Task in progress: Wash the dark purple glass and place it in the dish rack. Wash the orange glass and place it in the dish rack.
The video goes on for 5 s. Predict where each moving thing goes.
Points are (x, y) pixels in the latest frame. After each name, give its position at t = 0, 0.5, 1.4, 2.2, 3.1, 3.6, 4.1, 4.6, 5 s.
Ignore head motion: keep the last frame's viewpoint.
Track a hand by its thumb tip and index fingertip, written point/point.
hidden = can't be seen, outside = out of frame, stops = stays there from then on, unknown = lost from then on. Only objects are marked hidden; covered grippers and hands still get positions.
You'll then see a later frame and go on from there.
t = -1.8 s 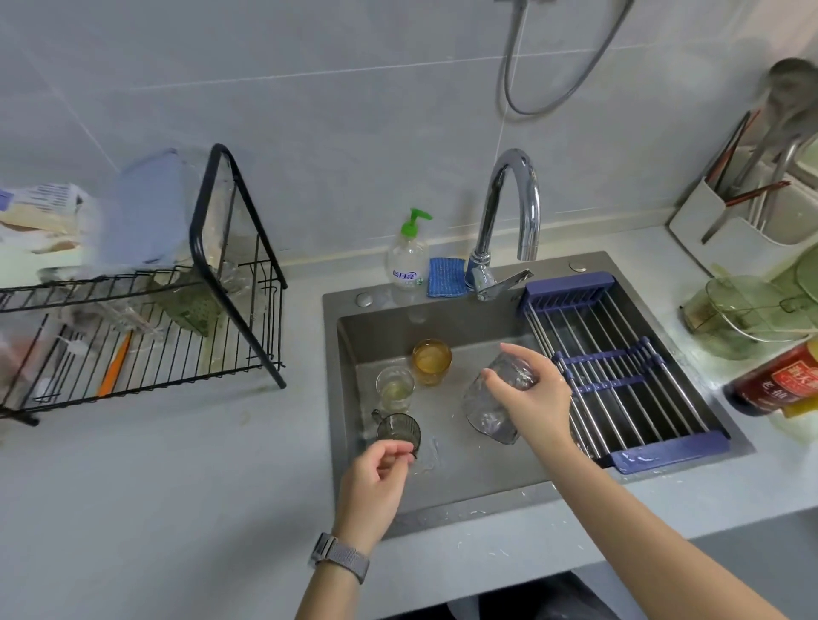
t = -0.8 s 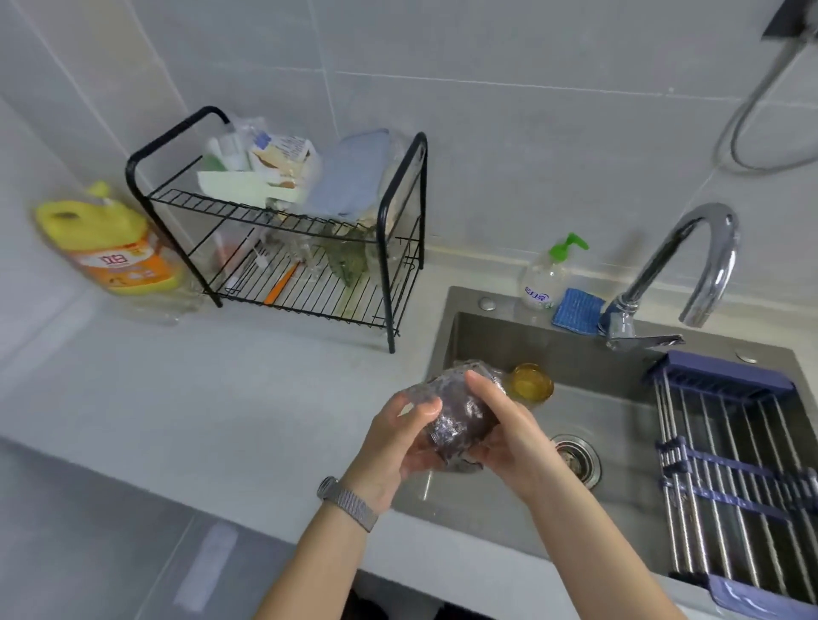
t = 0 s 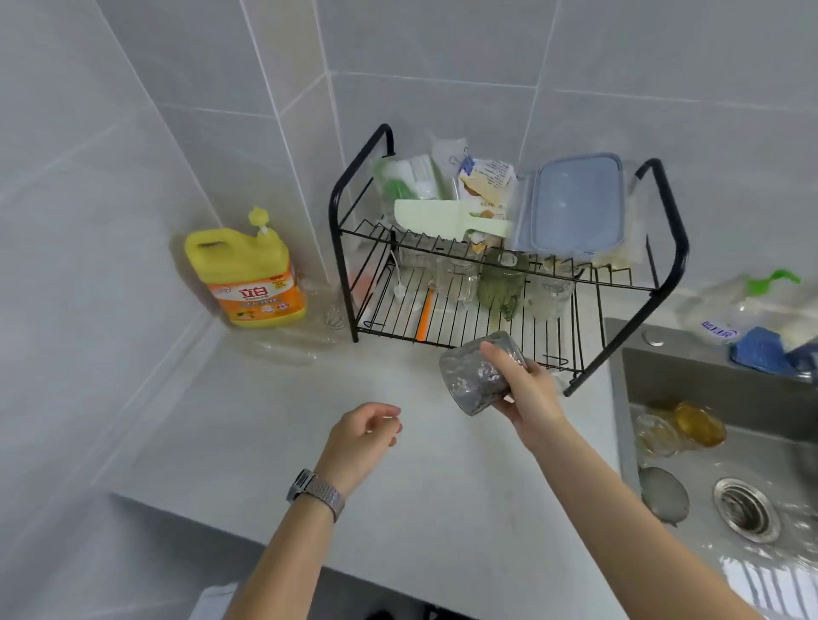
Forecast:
dark purple glass: (481, 372) (406, 297) (394, 301) (399, 309) stops
orange glass: (699, 424) (699, 424) (699, 424) (699, 424) (699, 424) (699, 424) (756, 450) outside outside
left hand: (394, 422)/(405, 416) (340, 372)/(353, 368) (340, 370)/(357, 363) (565, 462)/(579, 462) (793, 528)/(797, 521) (750, 486)/(753, 467) (751, 467)/(759, 452) outside outside
right hand: (481, 351)/(491, 354) (381, 288)/(420, 274) (367, 307)/(407, 280) (709, 505)/(708, 498) outside (691, 448)/(703, 407) (750, 451)/(758, 431) outside outside

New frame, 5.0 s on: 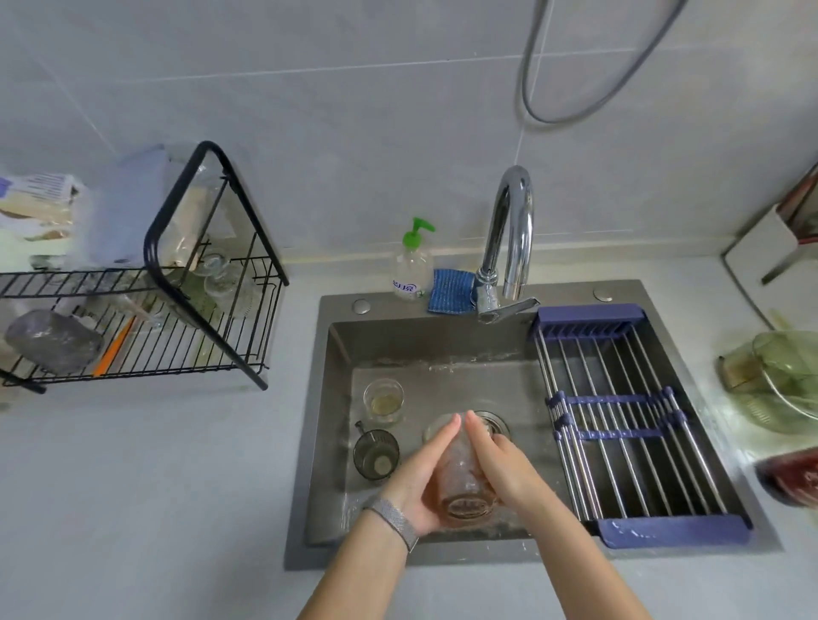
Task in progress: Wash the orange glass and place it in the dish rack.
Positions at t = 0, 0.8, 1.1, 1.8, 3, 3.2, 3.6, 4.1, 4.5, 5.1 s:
orange glass: (461, 476) (490, 364) (493, 361) (504, 363) (478, 360) (483, 370) (477, 354) (474, 357) (479, 371) (469, 375)
left hand: (477, 418)/(492, 446) (521, 383)/(482, 345) (525, 383)/(493, 341) (530, 385)/(516, 338) (467, 338)/(495, 370) (469, 340)/(494, 379) (467, 333)/(490, 362) (457, 328)/(489, 345) (473, 339)/(499, 355) (464, 354)/(488, 362)
right hand: (461, 405)/(464, 447) (521, 350)/(515, 320) (521, 339)/(510, 353) (519, 391)/(513, 389) (501, 407)/(503, 384) (491, 396)/(501, 393) (471, 401)/(479, 380) (470, 377)/(465, 354) (512, 388)/(487, 375) (476, 405)/(473, 387)

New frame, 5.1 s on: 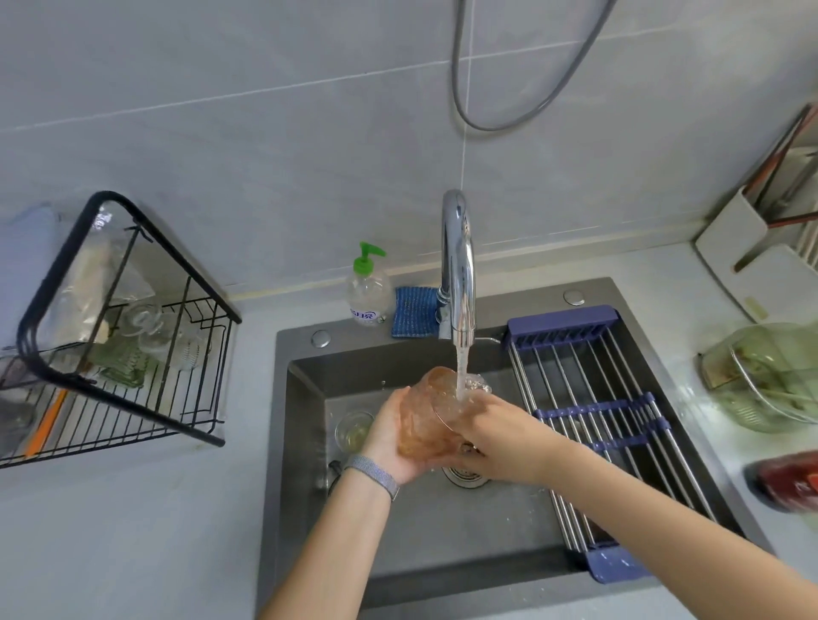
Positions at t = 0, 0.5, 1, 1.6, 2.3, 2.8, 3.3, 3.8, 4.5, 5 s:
orange glass: (435, 414) (451, 434) (451, 420) (457, 390) (455, 399) (452, 393) (442, 421) (441, 419) (447, 427) (438, 431)
left hand: (427, 392)/(453, 399) (437, 404)/(478, 420) (443, 391)/(468, 411) (434, 367)/(469, 382) (431, 369)/(467, 381) (428, 371)/(464, 381) (430, 387)/(467, 395) (428, 383)/(463, 391) (427, 392)/(443, 408) (457, 450)/(416, 399)
right hand: (442, 452)/(439, 429) (417, 441)/(459, 472) (439, 433)/(465, 435) (439, 371)/(444, 406) (448, 401)/(472, 420) (446, 373)/(457, 413) (458, 470)/(460, 446) (488, 436)/(445, 418) (459, 432)/(448, 413) (443, 472)/(428, 459)

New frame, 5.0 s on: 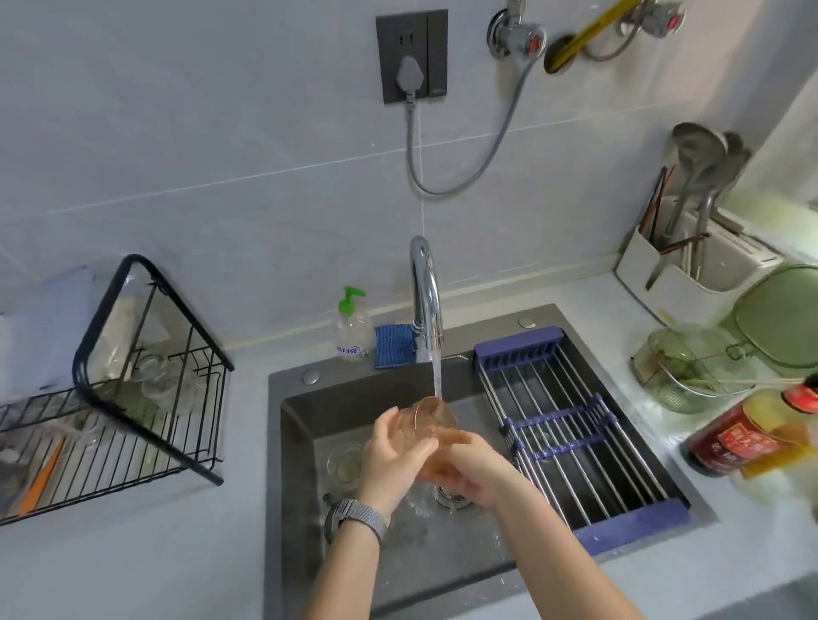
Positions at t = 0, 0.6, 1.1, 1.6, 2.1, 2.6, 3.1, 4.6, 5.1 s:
orange glass: (423, 428) (439, 432) (436, 427) (434, 424) (443, 449) (449, 432) (423, 427) (418, 423) (397, 414)
left hand: (439, 435)/(402, 407) (436, 439)/(419, 415) (428, 427)/(423, 410) (421, 421)/(427, 408) (426, 415)/(440, 421) (441, 463)/(432, 466) (397, 401)/(436, 419) (399, 395)/(424, 399) (370, 397)/(401, 402)
right hand: (430, 464)/(417, 453) (455, 436)/(449, 434) (444, 426)/(439, 414) (438, 422)/(437, 423) (445, 432)/(447, 449) (465, 426)/(457, 433) (432, 441)/(425, 438) (425, 440)/(417, 442) (451, 429)/(433, 420)

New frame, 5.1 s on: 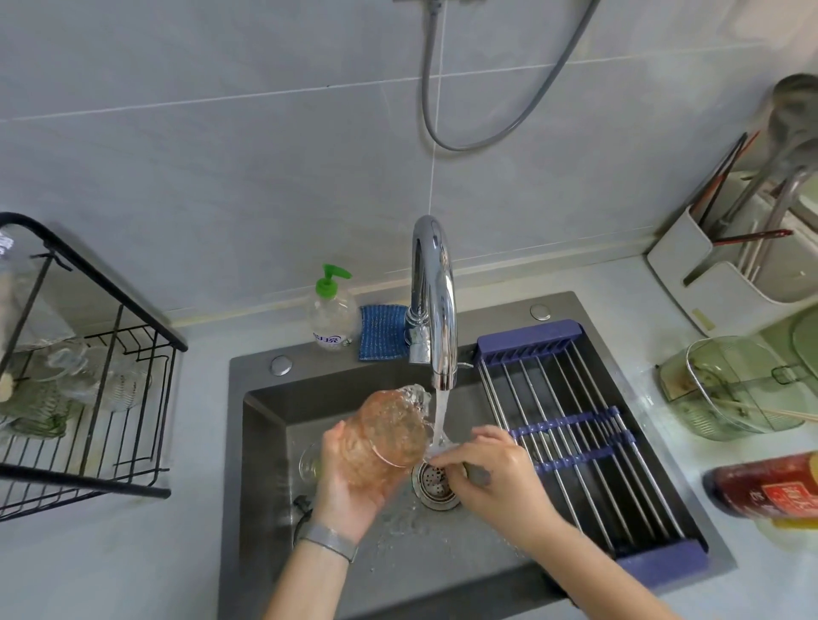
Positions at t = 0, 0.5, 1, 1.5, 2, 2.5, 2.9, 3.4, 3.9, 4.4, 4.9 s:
orange glass: (383, 437) (415, 468) (417, 453) (425, 454) (397, 467) (418, 459) (415, 457) (422, 447) (416, 459) (423, 445) (411, 461)
left hand: (350, 417)/(389, 419) (388, 429)/(411, 438) (387, 422)/(419, 439) (400, 426)/(432, 463) (370, 422)/(415, 439) (396, 418)/(424, 438) (387, 421)/(414, 453) (398, 406)/(405, 411) (393, 417)/(435, 429) (389, 409)/(406, 418) (398, 422)/(424, 432)
right hand: (450, 465)/(429, 457) (422, 448)/(418, 445) (424, 436)/(420, 437) (432, 447)/(419, 430) (411, 468)/(408, 469) (427, 448)/(418, 447) (438, 459)/(431, 474) (436, 474)/(425, 479) (426, 446)/(422, 433) (428, 441)/(429, 448) (432, 460)/(434, 465)

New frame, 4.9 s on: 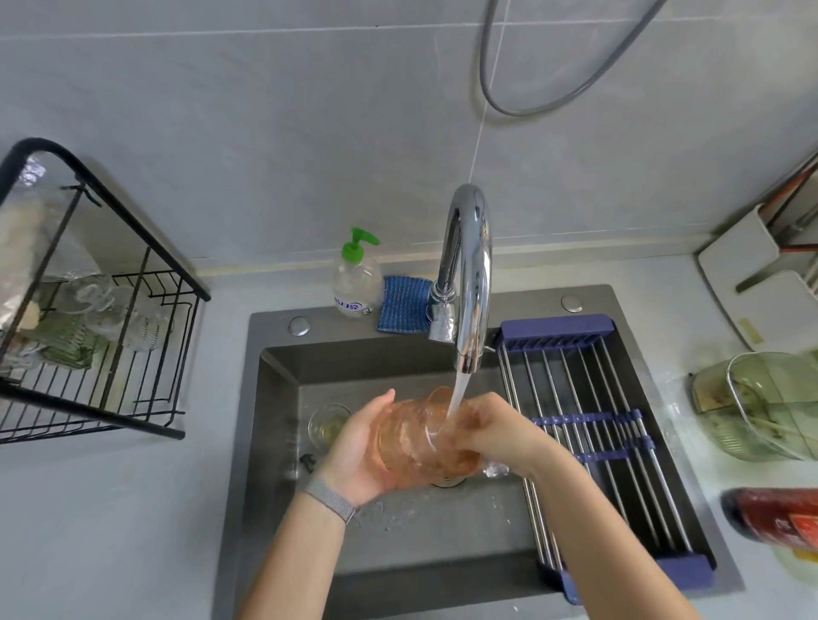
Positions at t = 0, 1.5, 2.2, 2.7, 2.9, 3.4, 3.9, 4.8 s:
orange glass: (421, 438) (434, 537) (458, 534) (454, 457) (453, 436) (449, 439) (447, 441) (424, 423)
left hand: (412, 398)/(436, 411) (384, 517)/(419, 540) (348, 561)/(363, 563) (392, 461)/(405, 439) (397, 440)/(410, 432) (406, 413)/(458, 429) (428, 398)/(468, 412) (397, 393)/(433, 399)
right hand: (442, 440)/(444, 446) (426, 510)/(423, 489) (487, 503)/(429, 502) (412, 458)/(458, 418) (417, 441)/(464, 398) (416, 440)/(473, 394) (442, 487)/(464, 470) (408, 465)/(436, 452)

